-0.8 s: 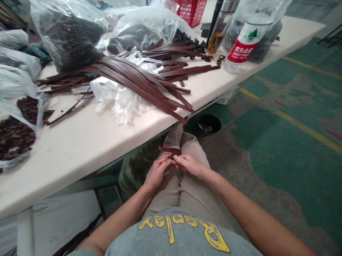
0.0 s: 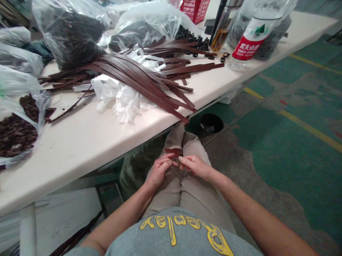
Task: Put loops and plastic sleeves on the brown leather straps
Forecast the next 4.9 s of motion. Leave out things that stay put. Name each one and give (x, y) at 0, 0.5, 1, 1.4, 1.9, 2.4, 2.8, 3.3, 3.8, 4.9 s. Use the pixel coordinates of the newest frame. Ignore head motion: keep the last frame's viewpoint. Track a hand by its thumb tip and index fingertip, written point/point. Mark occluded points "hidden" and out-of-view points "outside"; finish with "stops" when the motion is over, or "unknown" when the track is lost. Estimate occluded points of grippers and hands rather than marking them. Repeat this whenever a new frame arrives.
brown leather strap: (174, 152) (173, 153) (176, 151) (189, 143) (201, 141) (202, 143) (200, 145) (202, 146) (198, 147) (179, 148)
small pink thread snips: (178, 162) (177, 162) (181, 160) (191, 150) (200, 149) (199, 150) (198, 153) (200, 152) (225, 148) (218, 72)
left hand: (170, 162)/(177, 164) (171, 162)/(177, 166) (175, 159)/(181, 161) (186, 148)/(190, 152) (196, 147)/(198, 153) (197, 150)/(196, 157) (196, 151)/(193, 159) (195, 151)/(192, 160) (197, 152)/(195, 160) (180, 153)/(183, 156)
right hand: (178, 156)/(182, 169) (173, 160)/(179, 169) (180, 152)/(183, 167) (190, 145)/(197, 158) (200, 144)/(203, 157) (200, 147)/(203, 159) (197, 148)/(202, 160) (197, 150)/(205, 160) (226, 144)/(233, 160) (216, 75)/(216, 69)

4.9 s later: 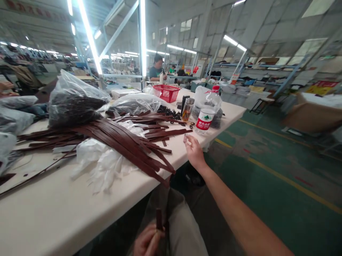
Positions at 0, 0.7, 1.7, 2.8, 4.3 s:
brown leather strap: (159, 220) outside outside outside hidden
bunch of brown leather straps: (123, 142) (123, 142) (123, 142) (123, 140) (124, 133)
left hand: (160, 231)/(166, 234) (122, 235)/(131, 239) outside/(148, 226) (108, 248)/(113, 227) unknown
right hand: (185, 142)/(185, 138) outside outside (157, 199)/(159, 177) (130, 154)/(132, 152)

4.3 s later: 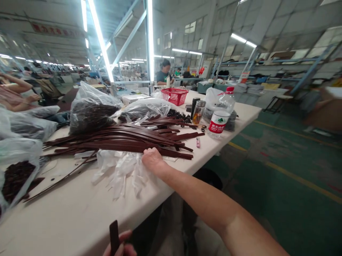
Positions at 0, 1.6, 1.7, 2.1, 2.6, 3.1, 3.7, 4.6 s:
clear plastic sleeve: hidden hidden (146, 159) (153, 159) outside outside outside outside
right hand: (144, 161)/(146, 159) (148, 164)/(150, 167) (147, 163)/(148, 166) (153, 152)/(151, 157) outside outside outside outside

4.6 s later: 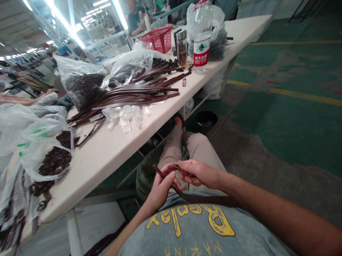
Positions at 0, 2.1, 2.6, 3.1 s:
brown leather strap: (179, 192) hidden (202, 158) (192, 174)
right hand: (176, 162)/(183, 177) (175, 157)/(174, 155) (203, 161)/(198, 157) (199, 175)/(205, 191)

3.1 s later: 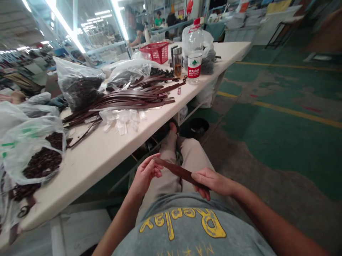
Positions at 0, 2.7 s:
left hand: (155, 161)/(159, 156) (159, 177)/(160, 177)
right hand: (191, 174)/(196, 190) (206, 182)/(206, 183)

